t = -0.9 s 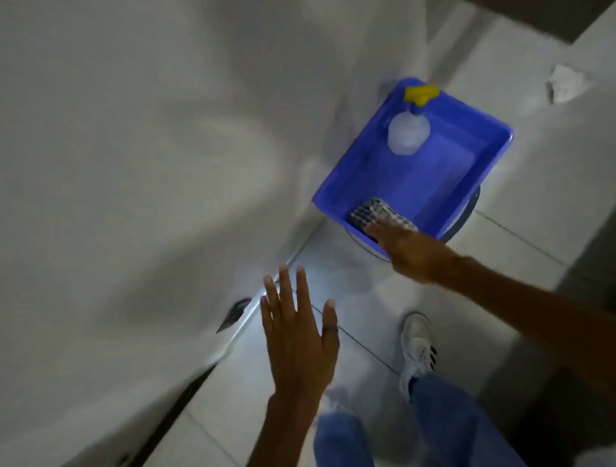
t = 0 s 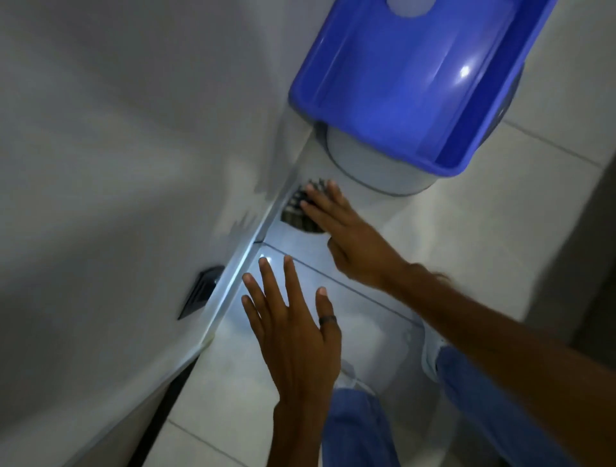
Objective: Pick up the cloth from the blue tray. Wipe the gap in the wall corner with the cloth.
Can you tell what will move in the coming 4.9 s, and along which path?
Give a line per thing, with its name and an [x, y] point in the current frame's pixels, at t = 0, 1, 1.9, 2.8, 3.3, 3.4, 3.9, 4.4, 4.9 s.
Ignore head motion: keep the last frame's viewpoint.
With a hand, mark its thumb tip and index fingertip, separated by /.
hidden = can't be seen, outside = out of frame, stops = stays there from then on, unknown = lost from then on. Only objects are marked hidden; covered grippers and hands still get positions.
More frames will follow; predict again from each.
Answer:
checkered cloth: [305, 208] [301, 161] [283, 194] [266, 223] [284, 185] [292, 167] [251, 251] [244, 276] [262, 233]
left hand: [320, 293]/[283, 261] [263, 223]/[264, 188] [262, 213]/[269, 183] [262, 205]/[275, 176] [251, 213]/[262, 179] [249, 216]/[259, 180] [236, 243]/[243, 207] [233, 246]/[245, 211] [239, 242]/[247, 207]
right hand: [340, 236]/[312, 202] [289, 173]/[304, 163] [270, 201]/[290, 189] [249, 238]/[275, 215] [271, 194]/[290, 173] [280, 177]/[298, 157] [237, 259]/[259, 234] [233, 282]/[252, 254] [250, 237]/[272, 217]

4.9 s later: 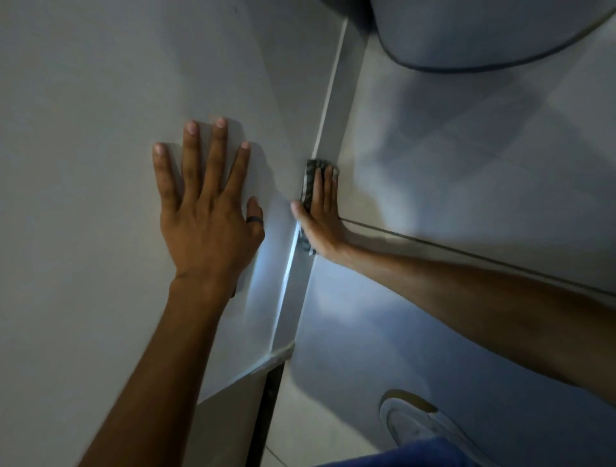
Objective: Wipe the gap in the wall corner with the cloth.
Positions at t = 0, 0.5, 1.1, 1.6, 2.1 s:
checkered cloth: [312, 195] [292, 308] [329, 110] [307, 218] [337, 261]
left hand: [247, 195]/[235, 133] [244, 180]/[235, 116] [246, 176]/[236, 113] [252, 175]/[237, 117] [263, 174]/[235, 130]
right hand: [295, 203]/[323, 173] [282, 330]/[292, 280] [316, 125]/[337, 99] [287, 233]/[314, 194] [332, 262]/[332, 244]

